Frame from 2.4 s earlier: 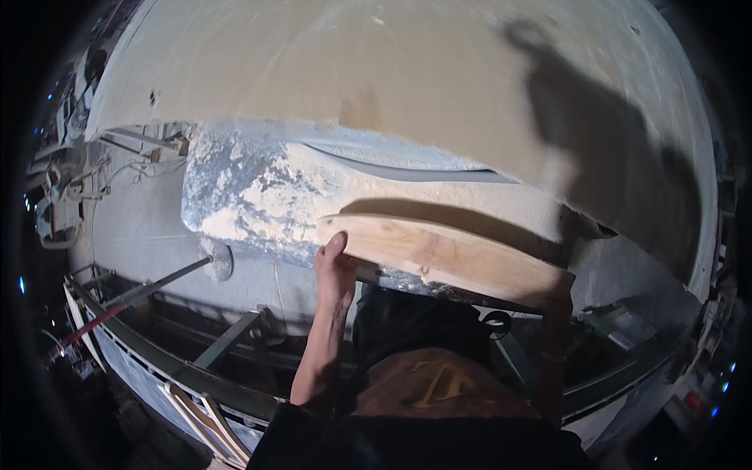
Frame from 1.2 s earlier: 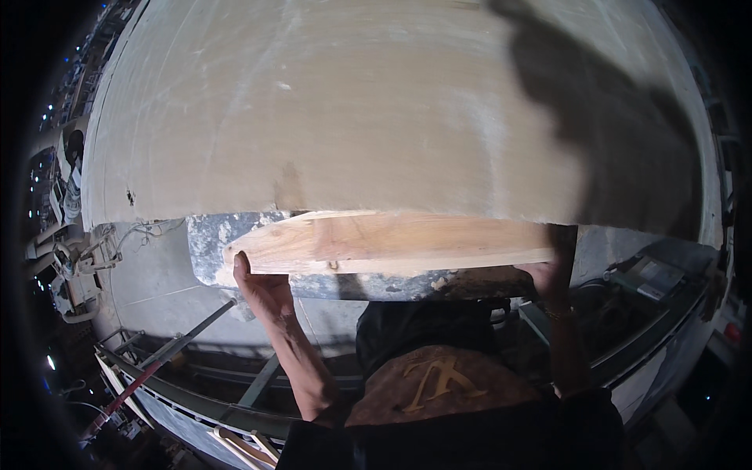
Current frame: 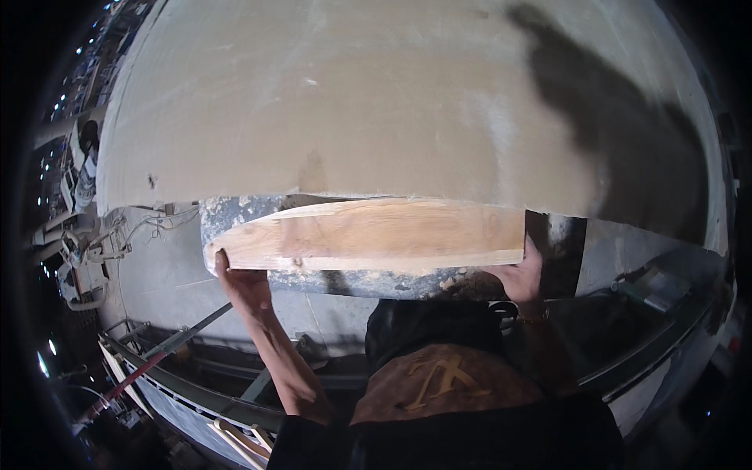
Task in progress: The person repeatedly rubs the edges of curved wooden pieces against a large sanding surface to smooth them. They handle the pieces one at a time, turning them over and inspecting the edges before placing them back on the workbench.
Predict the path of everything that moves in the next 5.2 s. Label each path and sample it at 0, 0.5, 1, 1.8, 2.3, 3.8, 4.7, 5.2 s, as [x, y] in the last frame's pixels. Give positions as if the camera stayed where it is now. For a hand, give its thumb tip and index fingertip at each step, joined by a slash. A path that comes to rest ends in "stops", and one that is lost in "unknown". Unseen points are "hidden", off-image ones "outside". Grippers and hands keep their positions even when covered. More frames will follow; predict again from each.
wide tapered wooden block: [370, 235] [431, 233] [403, 254] [364, 268] [351, 267] [317, 273] [291, 278] [309, 273]
left hand: [218, 255]/[234, 234] [289, 240]/[303, 220] [260, 254]/[274, 237] [233, 265]/[245, 247] [224, 267]/[237, 249] [205, 268]/[218, 251] [202, 267]/[213, 249] [194, 262]/[206, 246]
right hand: [482, 264]/[500, 230] [555, 264]/[567, 237] [532, 269]/[547, 241] [514, 266]/[522, 255] [495, 276]/[502, 260] [470, 274]/[467, 253] [454, 280]/[455, 263] [437, 276]/[439, 259]

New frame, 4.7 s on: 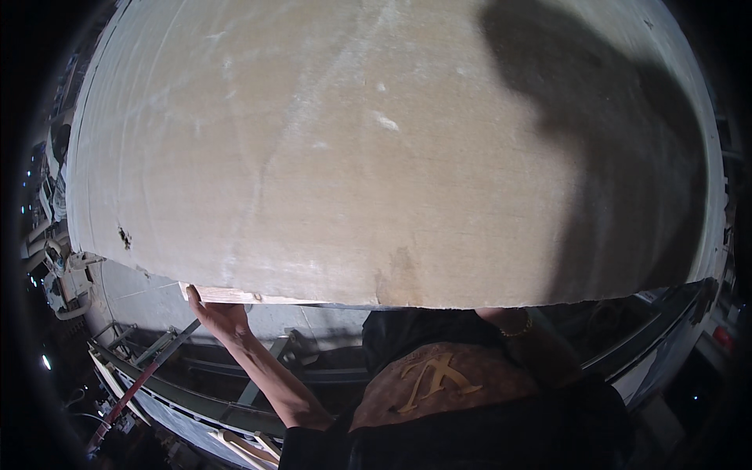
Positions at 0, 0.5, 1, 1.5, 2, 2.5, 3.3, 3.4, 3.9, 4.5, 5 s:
wide tapered wooden block: [288, 300] [307, 295] [317, 291] [304, 296] [301, 290] [278, 255] [309, 272] [310, 274] [251, 272] [306, 371] [369, 403]
left hand: [189, 290]/[198, 267] [179, 286]/[191, 265] [177, 284]/[191, 263] [173, 281]/[185, 261] [167, 280]/[179, 258] [154, 277]/[168, 254] [167, 272]/[184, 247] [166, 270]/[183, 245] [148, 301]/[158, 276] [232, 415]/[210, 382] [288, 443]/[262, 414]
right hand: [458, 292]/[458, 275] [442, 291]/[446, 276] [439, 297]/[428, 279] [429, 297]/[421, 278] [407, 296]/[411, 274] [367, 295]/[397, 239] [436, 302]/[440, 258] [433, 302]/[438, 262] [374, 289]/[373, 262] [456, 331]/[446, 282] [456, 385]/[446, 348]

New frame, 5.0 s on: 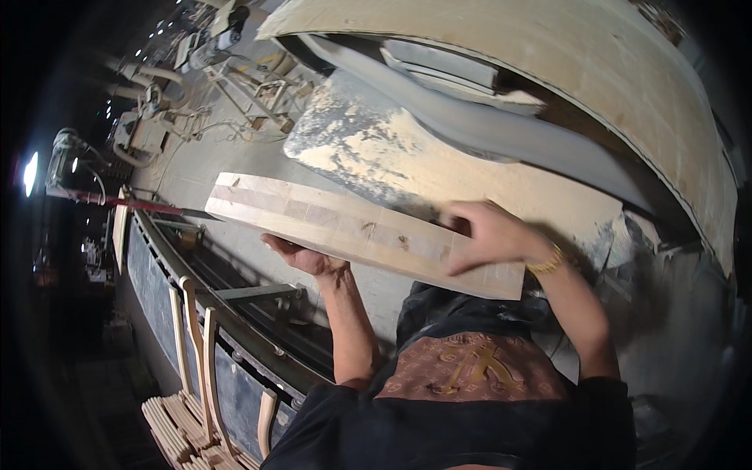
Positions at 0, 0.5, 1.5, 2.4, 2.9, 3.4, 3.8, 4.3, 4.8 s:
wide tapered wooden block: [367, 235] [430, 204] [450, 157] [434, 167] [428, 166] [418, 153] [402, 150] [410, 168] [417, 181]
left hand: [263, 242]/[275, 198] [336, 168]/[351, 152] [359, 127]/[371, 126] unknown
right hand: [448, 268]/[456, 230] [548, 254]/[532, 221] [557, 201]/[539, 196] [549, 197]/[534, 191] [542, 197]/[527, 192] [532, 191]/[520, 186] [508, 183]/[497, 178] [510, 239]/[518, 202] [513, 245]/[523, 229]

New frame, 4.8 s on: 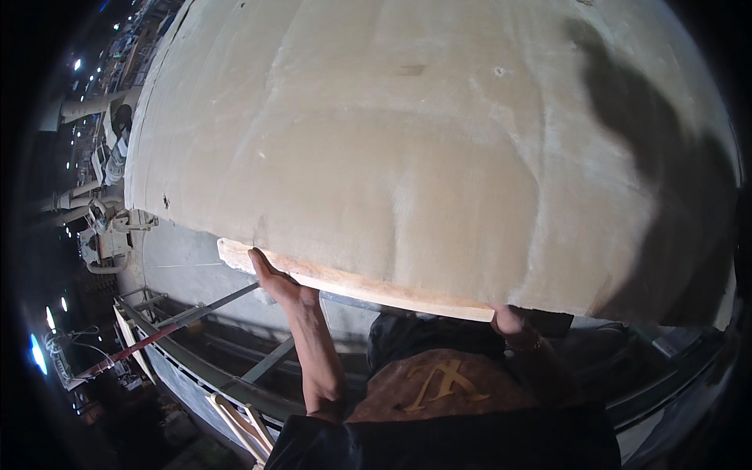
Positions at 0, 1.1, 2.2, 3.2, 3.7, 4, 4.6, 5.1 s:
wide tapered wooden block: [353, 287] [276, 283] [303, 276] [295, 448] outside outside outside outside
narrow curved wooden rail: hidden hidden hidden [340, 465] [340, 465] outside outside outside
left hand: [252, 252]/[263, 229] [241, 256]/[252, 236] [216, 243]/[227, 224] outside/[264, 456] outside outside outside outside
right hand: [479, 299]/[488, 267] [470, 289]/[471, 273] [445, 277]/[441, 271] [309, 440]/[297, 424] [371, 457]/[366, 451] [340, 456]/[330, 452] outside outside

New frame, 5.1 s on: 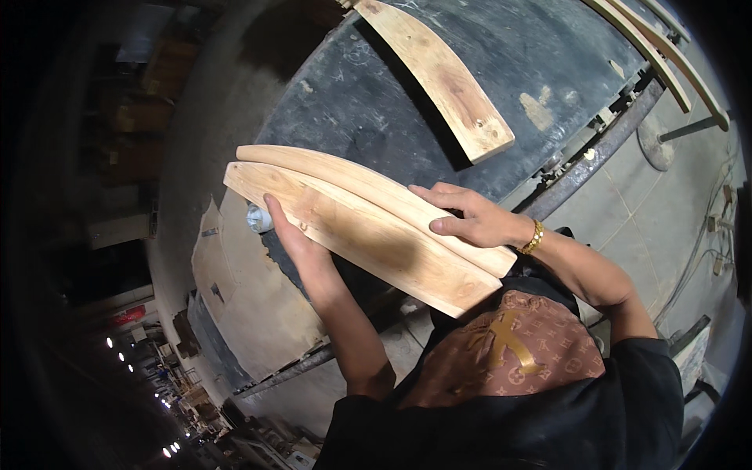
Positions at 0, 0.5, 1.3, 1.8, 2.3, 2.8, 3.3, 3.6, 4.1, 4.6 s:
wide tapered wooden block: [358, 241] [357, 252] [358, 264] [319, 280] [334, 247] [345, 239] [362, 260] [362, 267] stops
narrow curved wooden rail: [382, 193] [377, 210] [377, 224] [321, 237] [355, 191] [363, 191] [374, 220] [378, 232] stops
left hand: [268, 197]/[288, 176] [258, 219]/[276, 196] [263, 243]/[278, 216] [238, 282]/[250, 247] [254, 237]/[269, 201] [259, 224]/[276, 189] [263, 239]/[279, 209] [266, 249]/[282, 222] unknown
right hand: [437, 227]/[414, 189] [433, 240]/[403, 204] [421, 246]/[393, 214] [446, 282]/[405, 246] [458, 247]/[432, 208] [458, 245]/[433, 208] [427, 238]/[401, 214] [419, 240]/[395, 220] [416, 241]/[393, 223] [417, 234]/[393, 223]

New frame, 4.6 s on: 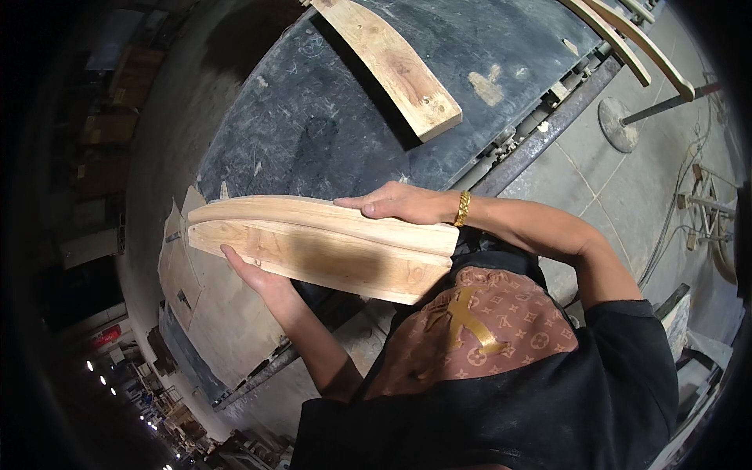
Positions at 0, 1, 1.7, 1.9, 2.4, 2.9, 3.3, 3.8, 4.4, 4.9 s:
wide tapered wooden block: [317, 258] [312, 262] [313, 258] [313, 257] [315, 257] [314, 256] [306, 252] [304, 254] [299, 252] hidden
narrow curved wooden rail: [325, 217] [321, 218] [325, 212] [324, 211] [321, 212] [317, 211] [308, 208] stops
left hand: [222, 248]/[237, 221] [215, 247]/[228, 219] [215, 243]/[231, 217] [216, 243]/[231, 216] [217, 245]/[231, 217] [217, 246]/[232, 219] [214, 247]/[228, 222] [211, 250]/[225, 220] [206, 250]/[219, 219] unknown
right hand: [364, 211]/[341, 204] [370, 216]/[342, 203] [366, 212]/[341, 201] [368, 211]/[343, 200] [374, 210]/[346, 201] [375, 210]/[345, 198] [382, 223]/[350, 200] stops

